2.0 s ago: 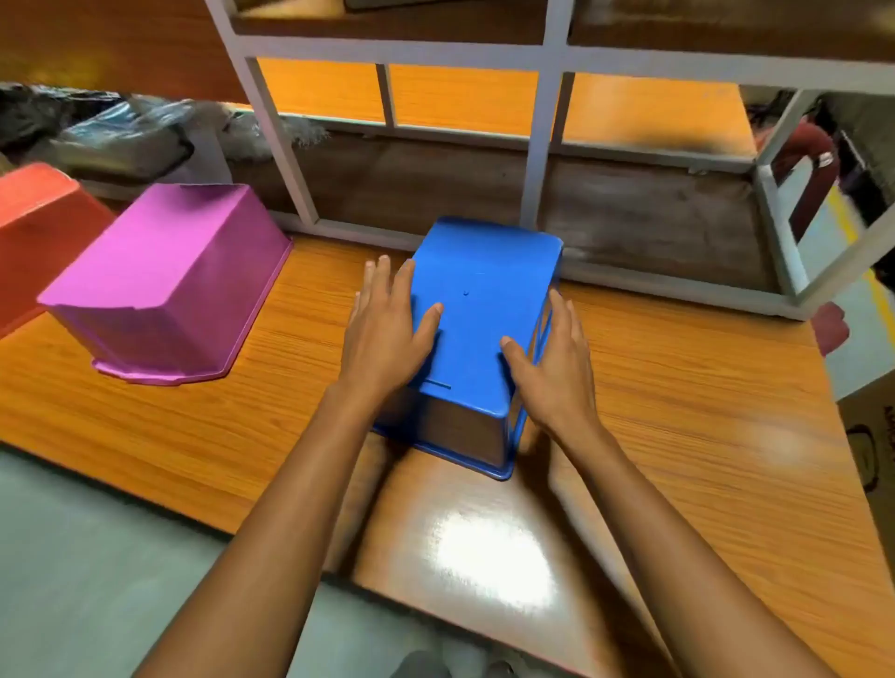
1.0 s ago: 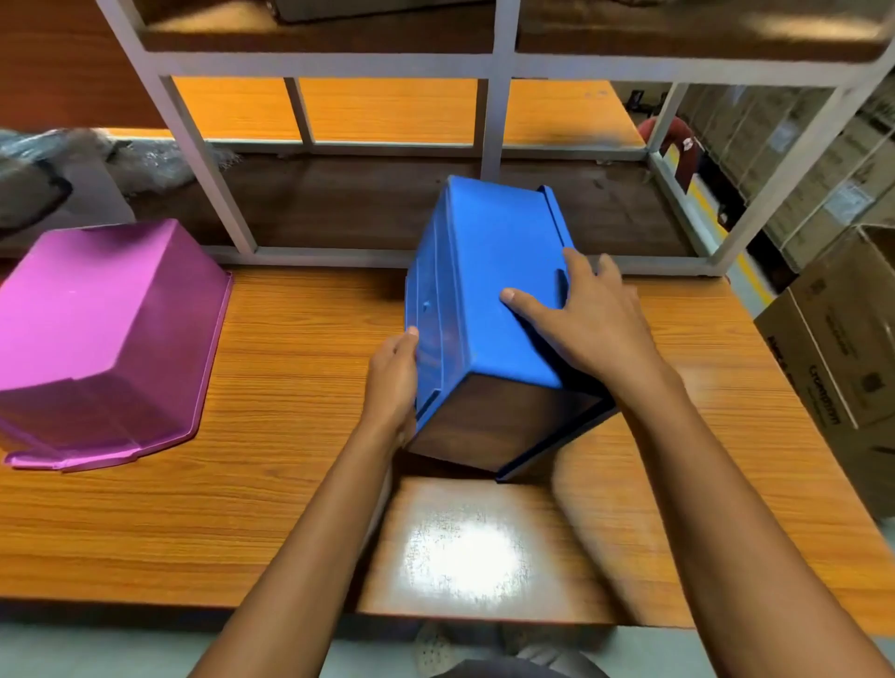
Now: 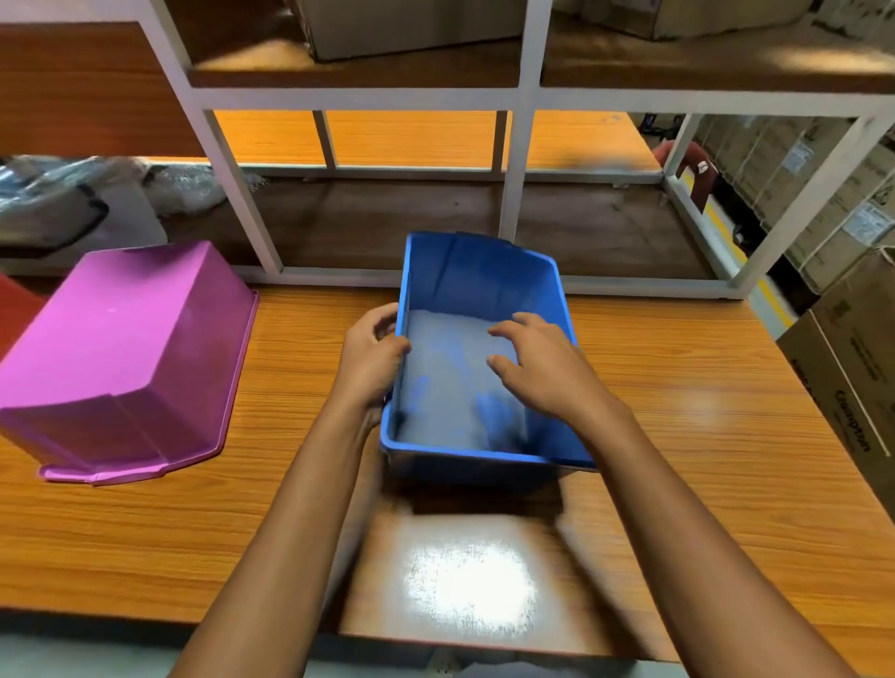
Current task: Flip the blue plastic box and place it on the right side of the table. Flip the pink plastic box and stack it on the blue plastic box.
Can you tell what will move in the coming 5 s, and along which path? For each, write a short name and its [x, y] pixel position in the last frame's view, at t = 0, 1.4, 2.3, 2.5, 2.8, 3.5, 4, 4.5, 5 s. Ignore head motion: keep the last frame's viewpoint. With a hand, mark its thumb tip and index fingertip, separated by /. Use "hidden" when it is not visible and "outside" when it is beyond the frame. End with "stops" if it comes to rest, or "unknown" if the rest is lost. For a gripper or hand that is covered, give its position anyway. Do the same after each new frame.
blue plastic box: [478, 361] [657, 333] [714, 351] [714, 351] [715, 349] [725, 337] [725, 337] hidden hidden
left hand: [404, 346]/[410, 309] [628, 310]/[653, 321] [730, 320]/[736, 323] [731, 321]/[736, 326] [732, 321]/[735, 326] [789, 351]/[737, 305] [572, 618]/[515, 566] outside outside
right hand: [494, 354]/[494, 325] [812, 334]/[812, 303] [886, 342]/[874, 307] [881, 343]/[872, 308] [869, 340]/[869, 312] outside [660, 602]/[639, 516] outside [83, 569]/[107, 483]

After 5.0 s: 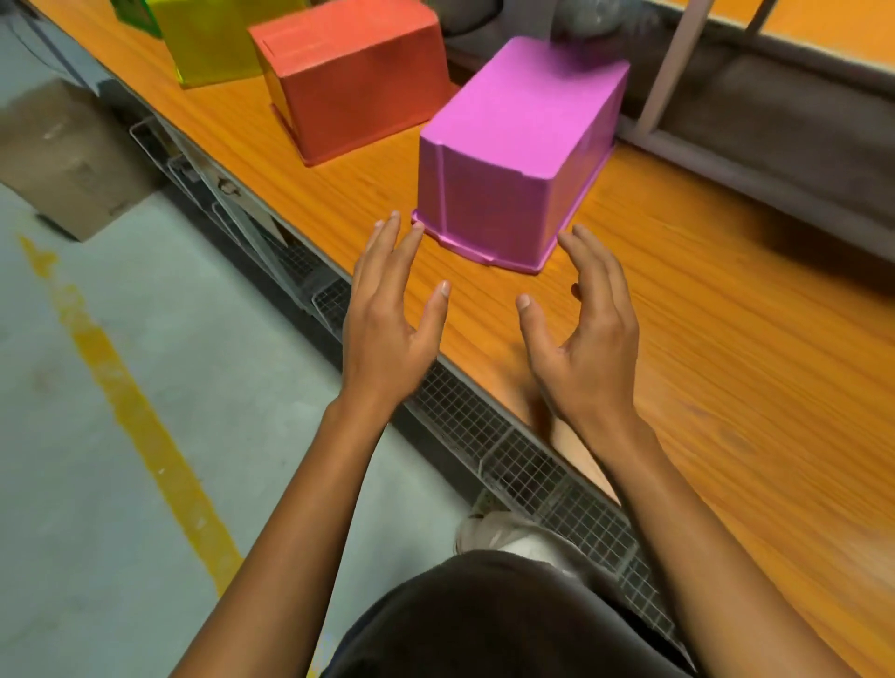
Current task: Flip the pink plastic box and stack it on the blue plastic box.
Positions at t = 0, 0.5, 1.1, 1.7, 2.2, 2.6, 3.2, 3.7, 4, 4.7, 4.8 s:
pink plastic box: [520, 151] [520, 151] [520, 173] [532, 133] [534, 135] [498, 130] [492, 146] [500, 156] [534, 178] outside outside
left hand: [443, 280]/[416, 226] [480, 108]/[465, 62] [503, 90]/[488, 66] outside/[506, 40] [495, 46]/[520, 3] [476, 17]/[494, 1] [433, 67]/[452, 52] [444, 85]/[463, 77] [461, 120]/[484, 115] [722, 434]/[784, 407] [837, 487]/outside
right hand: [527, 294]/[562, 238] [541, 136]/[573, 97] [543, 102]/[572, 116] [541, 30]/[603, 22] [557, 48]/[563, 27] [522, 91]/[550, 91] [554, 119]/[569, 121] [517, 173]/[557, 144] [552, 224]/[580, 198] outside outside

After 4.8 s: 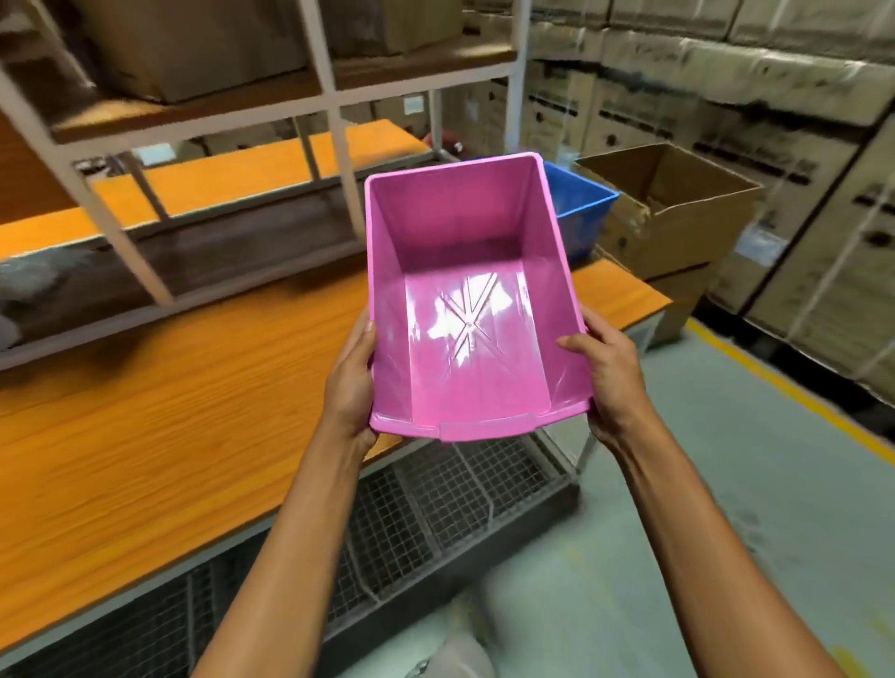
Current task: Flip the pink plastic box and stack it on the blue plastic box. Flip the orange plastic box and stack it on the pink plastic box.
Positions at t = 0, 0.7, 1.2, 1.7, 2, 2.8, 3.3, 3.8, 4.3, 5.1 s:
pink plastic box: [470, 302] [555, 120] [563, 108] [560, 134] [564, 143] [554, 165] [559, 166] [559, 166] hidden hidden
left hand: [379, 323]/[386, 298] [490, 124]/[502, 117] [509, 100]/[531, 102] [517, 116]/[524, 120] [529, 140]/[525, 128] [529, 170]/[516, 158] [552, 182]/[525, 161] [550, 252]/[513, 241] [401, 376]/[351, 371] outside
right hand: [560, 342]/[553, 301] [624, 131]/[618, 110] [611, 97]/[607, 90] [597, 122]/[590, 124] [601, 128]/[591, 134] [585, 163]/[579, 152] [588, 175]/[579, 154] [580, 242]/[563, 219] [443, 351]/[417, 319] [18, 531]/outside

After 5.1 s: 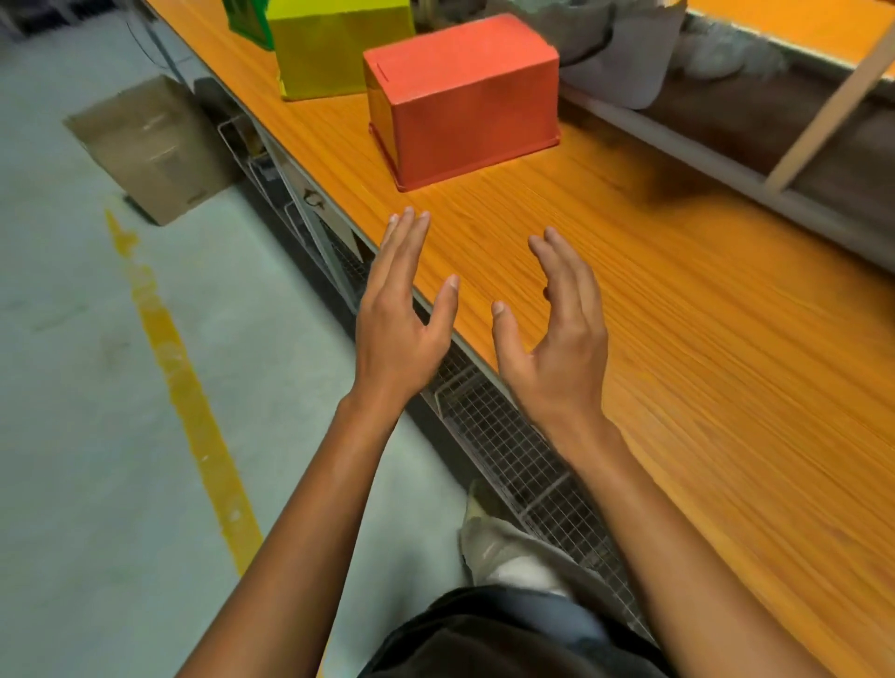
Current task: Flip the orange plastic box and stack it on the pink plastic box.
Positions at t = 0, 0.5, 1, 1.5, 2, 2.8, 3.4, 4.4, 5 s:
orange plastic box: [464, 101] [464, 101] [464, 101] [463, 121] [475, 109] [483, 99] [449, 90] [454, 100] [538, 208]
left hand: [453, 273]/[422, 215] [395, 118]/[375, 75] [401, 10]/outside [449, 43]/[457, 23] [450, 28]/[463, 41] [454, 25]/[466, 11] outside [412, 33]/[425, 42] [484, 119]/[506, 149]
right hand: [501, 302]/[532, 242] [449, 132]/[472, 90] [422, 53]/[452, 23] [435, 59]/[496, 89] [474, 17]/[505, 37] [493, 15]/[503, 7] [466, 61]/[495, 63] [495, 82]/[482, 88] [582, 235]/[551, 222]

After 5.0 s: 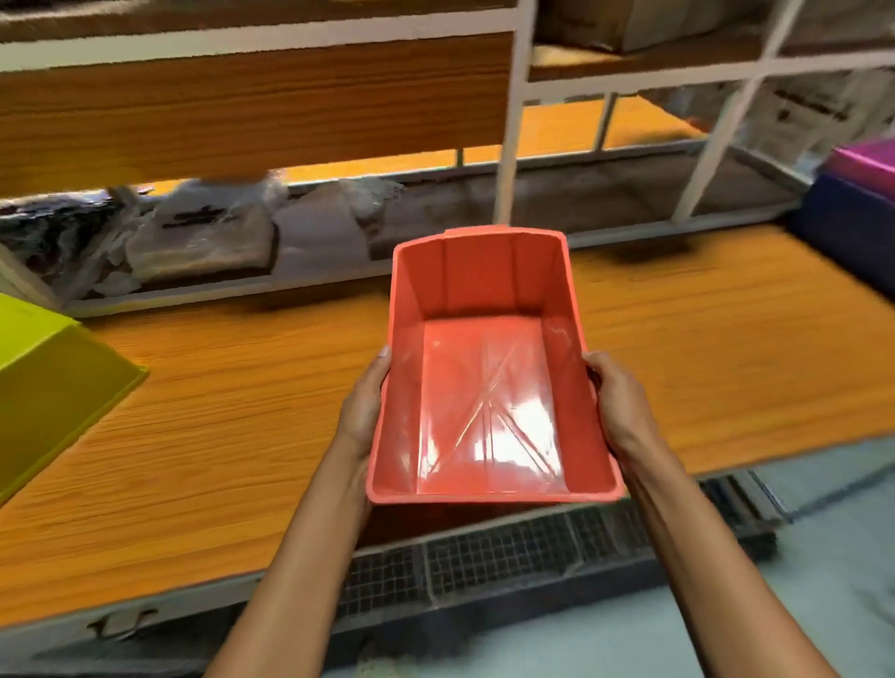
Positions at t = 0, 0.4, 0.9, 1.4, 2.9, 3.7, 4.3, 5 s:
orange plastic box: [489, 370] [753, 428] outside outside outside outside outside hidden
left hand: [396, 351]/[420, 356] [646, 390]/[650, 386] [892, 326]/[884, 324] outside outside outside outside [852, 574]/[800, 568]
right hand: [586, 359]/[560, 370] outside outside outside outside outside outside outside/[840, 446]

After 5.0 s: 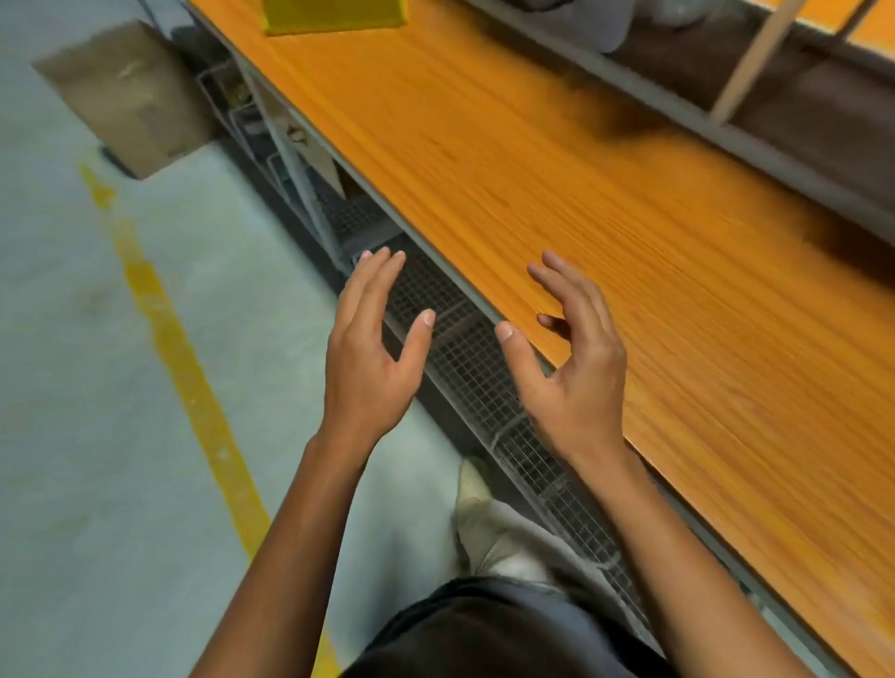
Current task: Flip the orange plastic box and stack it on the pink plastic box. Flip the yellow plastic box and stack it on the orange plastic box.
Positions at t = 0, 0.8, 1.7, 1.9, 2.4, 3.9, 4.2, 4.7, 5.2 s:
yellow plastic box: [333, 14] [333, 14] [333, 14] [333, 14] [333, 14] outside outside outside outside
left hand: [422, 309]/[399, 257] [238, 83]/[211, 48] outside outside outside outside outside outside outside
right hand: [505, 321]/[531, 267] [274, 75]/[288, 47] outside outside outside outside outside outside outside

